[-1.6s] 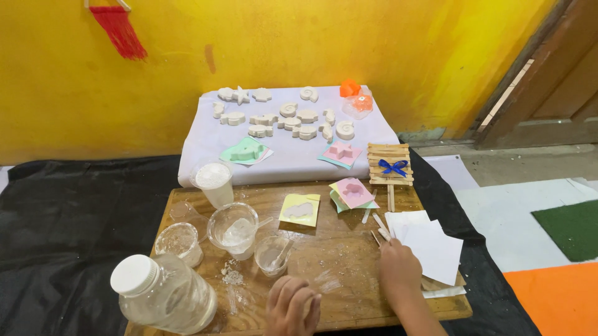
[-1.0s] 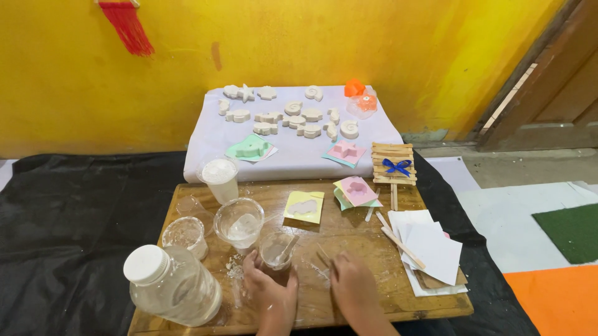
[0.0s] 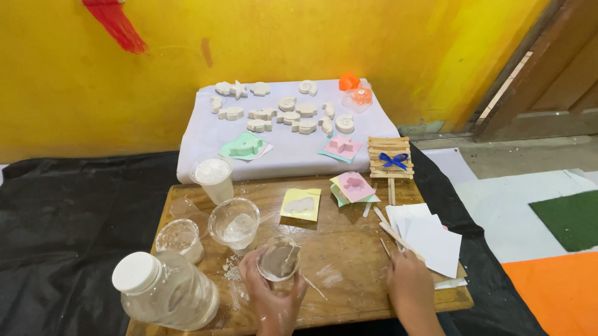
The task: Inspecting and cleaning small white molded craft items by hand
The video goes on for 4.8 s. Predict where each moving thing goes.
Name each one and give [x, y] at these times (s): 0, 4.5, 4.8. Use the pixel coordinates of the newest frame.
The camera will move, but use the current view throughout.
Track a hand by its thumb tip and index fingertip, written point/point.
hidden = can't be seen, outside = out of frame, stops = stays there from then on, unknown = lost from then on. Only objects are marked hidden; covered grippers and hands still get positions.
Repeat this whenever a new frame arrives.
small clear plastic cup with plaster residue: [278, 261] [300, 272] [268, 260]
wooden popsicle stick: [386, 249] hidden [357, 231]
left hand: [299, 274]/[268, 246] [315, 300]/[289, 257] [284, 276]/[250, 252]
right hand: [392, 264]/[393, 261] [301, 297]/[302, 301] [366, 243]/[367, 246]

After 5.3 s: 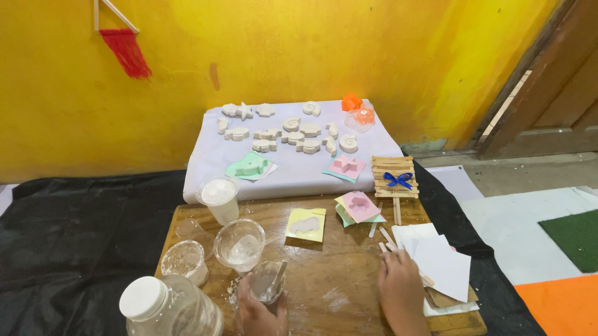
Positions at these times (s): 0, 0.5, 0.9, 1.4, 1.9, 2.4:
wooden popsicle stick: [383, 249] [401, 270] stops
yellow mold filled with plaster: [306, 224] [307, 226] [339, 275] [339, 275] [339, 275] hidden
white paper square: [444, 268] [444, 268] [444, 268] [456, 266] [464, 243] [342, 277]
left hand: [286, 293]/[245, 278] [318, 328]/[321, 326] [316, 297]/[315, 296] [324, 288]/[314, 287] [323, 290]/[318, 290] [326, 288]/[325, 291]
right hand: [382, 264]/[382, 261] [319, 239]/[319, 249] [374, 285]/[372, 291] [477, 275]/[479, 288] [484, 268]/[484, 282] [350, 307]/[347, 284]

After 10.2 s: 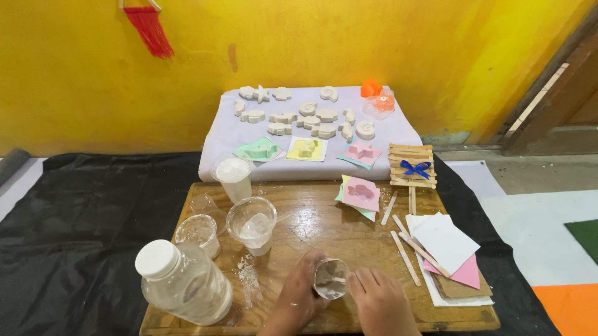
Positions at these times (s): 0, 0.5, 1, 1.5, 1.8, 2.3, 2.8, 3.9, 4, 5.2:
small clear plastic cup with plaster residue: [331, 279] [330, 279] [327, 281] [326, 282] [326, 282] [316, 275] [317, 280] [310, 275] [311, 274] [308, 265]
plaster-coated wooden stirring stick: [338, 280] [336, 279] [333, 277] [328, 281] [331, 275] [325, 262] [323, 264] [315, 273] [315, 276] [318, 250]
left hand: [325, 299]/[325, 259] [335, 296]/[327, 259] [336, 295]/[326, 257] [333, 290]/[330, 264] [333, 294]/[331, 267] [314, 263]/[320, 259] [320, 270]/[327, 266] [330, 290]/[321, 261] [330, 289]/[322, 262] [325, 279]/[317, 253]
right hand: [353, 282]/[352, 279] [348, 287]/[351, 286] [342, 275]/[348, 272] [352, 293]/[351, 297] [343, 280]/[353, 291] [334, 268]/[340, 278] [346, 276]/[341, 278] [335, 272]/[333, 278] [333, 270]/[333, 275] [349, 246]/[347, 254]

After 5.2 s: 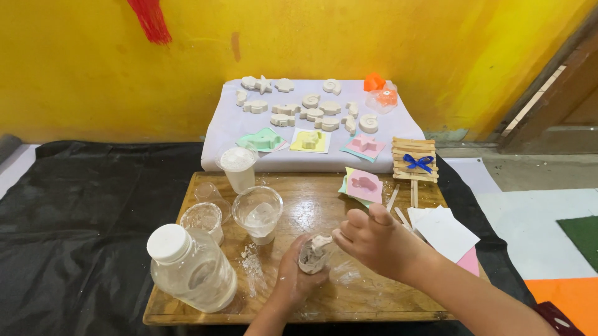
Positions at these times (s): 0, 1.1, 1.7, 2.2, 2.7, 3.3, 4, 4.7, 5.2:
small clear plastic cup with plaster residue: [313, 256] [308, 255] [312, 267] [311, 267] [316, 269] [314, 265] [315, 274] [318, 275] [320, 275]
plaster-coated wooden stirring stick: [323, 241] [323, 245] [319, 260] [315, 270] [325, 261] [322, 253] [320, 264] [323, 269] [327, 279]
left hand: [330, 269]/[322, 243] [328, 260]/[321, 243] [307, 241]/[310, 247] [309, 251]/[315, 248] [321, 263]/[316, 247] [322, 261]/[316, 244] [336, 282]/[327, 254] [327, 269]/[327, 254] [314, 245]/[322, 255]
right hand: [357, 236]/[355, 244] [361, 241]/[350, 253] [341, 256]/[345, 273] [330, 266]/[331, 276] [341, 260]/[344, 268] [329, 257]/[334, 263] [353, 260]/[335, 270] [346, 270]/[338, 277] [346, 280]/[345, 292]

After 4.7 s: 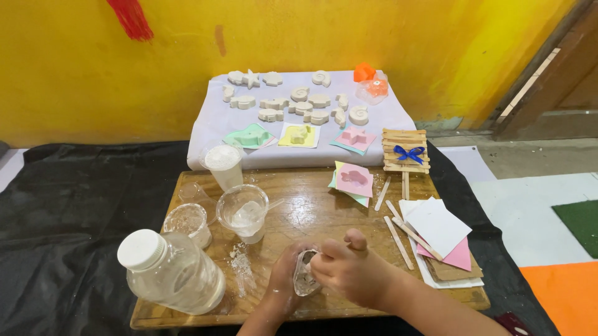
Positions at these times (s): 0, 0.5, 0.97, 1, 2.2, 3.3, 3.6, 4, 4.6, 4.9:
small clear plastic cup with plaster residue: [306, 273] [309, 272] [313, 271] [312, 270] [310, 265] [313, 265] [321, 264] [316, 261] stops
plaster-coated wooden stirring stick: [309, 267] [313, 277] [315, 253] [318, 252] [314, 259] [322, 257] [325, 249] [322, 249] [318, 249] [316, 249]
left hand: [316, 266]/[316, 251] [303, 242]/[311, 252] [303, 245]/[308, 258] [309, 253]/[310, 254] [323, 277]/[308, 243] [321, 269]/[309, 244] [334, 279]/[320, 248] [327, 276]/[319, 243] [326, 258]/[324, 249] [315, 248]/[317, 242]
right hand: [333, 267]/[325, 275] [332, 277]/[332, 289] [356, 250]/[345, 261] [352, 251]/[345, 264] [324, 259]/[328, 265] [342, 259]/[335, 264] [334, 253]/[330, 253] [326, 267]/[320, 250] [418, 244]/[416, 244] [420, 243]/[418, 240]

